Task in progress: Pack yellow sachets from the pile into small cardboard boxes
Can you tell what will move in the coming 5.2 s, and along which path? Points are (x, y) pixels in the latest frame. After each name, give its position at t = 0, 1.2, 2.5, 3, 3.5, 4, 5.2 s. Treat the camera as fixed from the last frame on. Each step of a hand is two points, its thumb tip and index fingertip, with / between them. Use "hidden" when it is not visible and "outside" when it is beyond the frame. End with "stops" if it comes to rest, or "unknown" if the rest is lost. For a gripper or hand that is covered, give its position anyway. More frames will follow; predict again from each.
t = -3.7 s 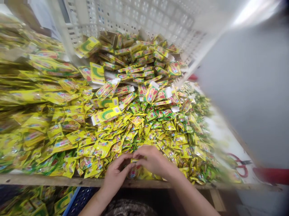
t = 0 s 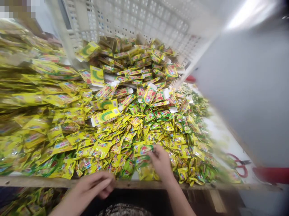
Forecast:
small yellow cardboard box: (107, 116) (107, 113) (140, 156) (136, 164) (136, 164) (138, 168) (135, 168)
left hand: (111, 180)/(112, 180) (105, 122)/(103, 110) (142, 159)/(142, 145) (140, 168)/(142, 155) (140, 168)/(141, 159) (133, 160)/(137, 157) (131, 167)/(135, 158)
right hand: (149, 151)/(149, 151) (151, 153)/(151, 155) (147, 157)/(144, 155) (143, 160)/(143, 165) (137, 167)/(135, 170) (144, 161)/(143, 158) (139, 166)/(138, 161)

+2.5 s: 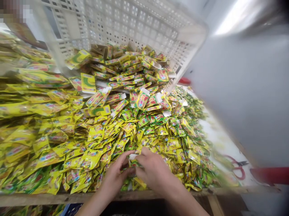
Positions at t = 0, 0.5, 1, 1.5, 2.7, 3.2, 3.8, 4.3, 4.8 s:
small yellow cardboard box: (131, 165) (127, 173) (128, 174) (129, 177) (126, 178) (85, 195) hidden hidden hidden
bunch of yellow-green sachets: (138, 157) (130, 160) hidden hidden hidden hidden hidden hidden hidden
bunch of yellow-green sachets: hidden hidden hidden hidden hidden (143, 122) (158, 160) (163, 158) (146, 161)
left hand: (134, 168)/(135, 152) (132, 177)/(134, 163) (132, 177)/(134, 167) (125, 170)/(130, 165) (123, 176)/(127, 166) (100, 175)/(101, 165) (138, 182)/(142, 182) (150, 162)/(146, 165) (143, 156)/(140, 159)
right hand: (139, 166)/(136, 163) (135, 169)/(134, 174) (129, 177)/(126, 180) (136, 170)/(136, 167) (130, 175)/(129, 170) (146, 122)/(142, 117) (161, 162)/(161, 159) (167, 159)/(167, 160) (148, 161)/(149, 160)

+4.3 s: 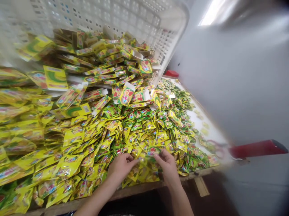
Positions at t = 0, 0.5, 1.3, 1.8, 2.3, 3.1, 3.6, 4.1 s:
small yellow cardboard box: (56, 79) (56, 79) (50, 79) (119, 155) (123, 165) (109, 181) stops
bunch of yellow-green sachets: (151, 154) (133, 160) (123, 164) (132, 143) (131, 154) hidden hidden hidden
left hand: (139, 159)/(135, 162) (128, 155)/(126, 159) (74, 97)/(62, 91) (120, 161)/(118, 146) (127, 168)/(126, 160) (109, 174)/(117, 166) (110, 171)/(113, 168) (112, 168)/(115, 164)
right hand: (155, 154)/(155, 155) (135, 159)/(137, 158) (123, 167)/(123, 161) (131, 145)/(130, 143) (131, 159)/(129, 154) (117, 174)/(118, 170) (116, 169)/(116, 167) (115, 167)/(116, 165)

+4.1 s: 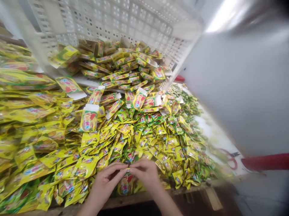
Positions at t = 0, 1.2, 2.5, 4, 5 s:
small yellow cardboard box: (89, 119) (89, 119) (89, 119) (135, 170) (133, 182)
bunch of yellow-green sachets: hidden (150, 158) (133, 171) (143, 159) hidden
right hand: (130, 170)/(130, 168) (150, 157)/(152, 157) (136, 180)/(134, 170) (145, 162)/(141, 157) (138, 170)/(134, 169)

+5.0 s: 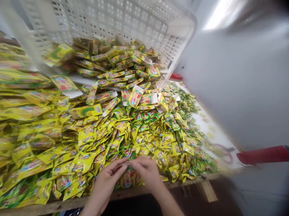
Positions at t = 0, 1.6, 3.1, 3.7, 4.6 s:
small yellow cardboard box: (136, 97) (136, 97) (134, 94) (130, 160) (127, 172)
bunch of yellow-green sachets: hidden (133, 154) (146, 159) (138, 149) hidden
right hand: (133, 165)/(130, 163) (135, 152)/(133, 152) (147, 158)/(146, 154) (141, 152)/(137, 149) (135, 162)/(132, 160)

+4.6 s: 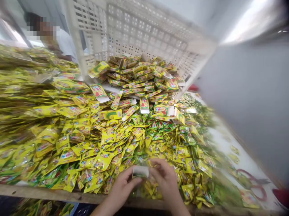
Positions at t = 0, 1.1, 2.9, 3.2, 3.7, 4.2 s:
bunch of yellow-green sachets: hidden hidden (145, 180) (141, 175) (129, 182) (136, 175)
left hand: (141, 178)/(144, 168) (138, 170)/(140, 168) (106, 204)/(109, 203) (125, 184)/(130, 182) (122, 189)/(128, 186) (107, 116)/(107, 113)
right hand: (149, 169)/(147, 167) (145, 168)/(143, 169) (148, 178)/(142, 170) (145, 179)/(140, 171) (134, 186)/(132, 179) (132, 194)/(128, 189)

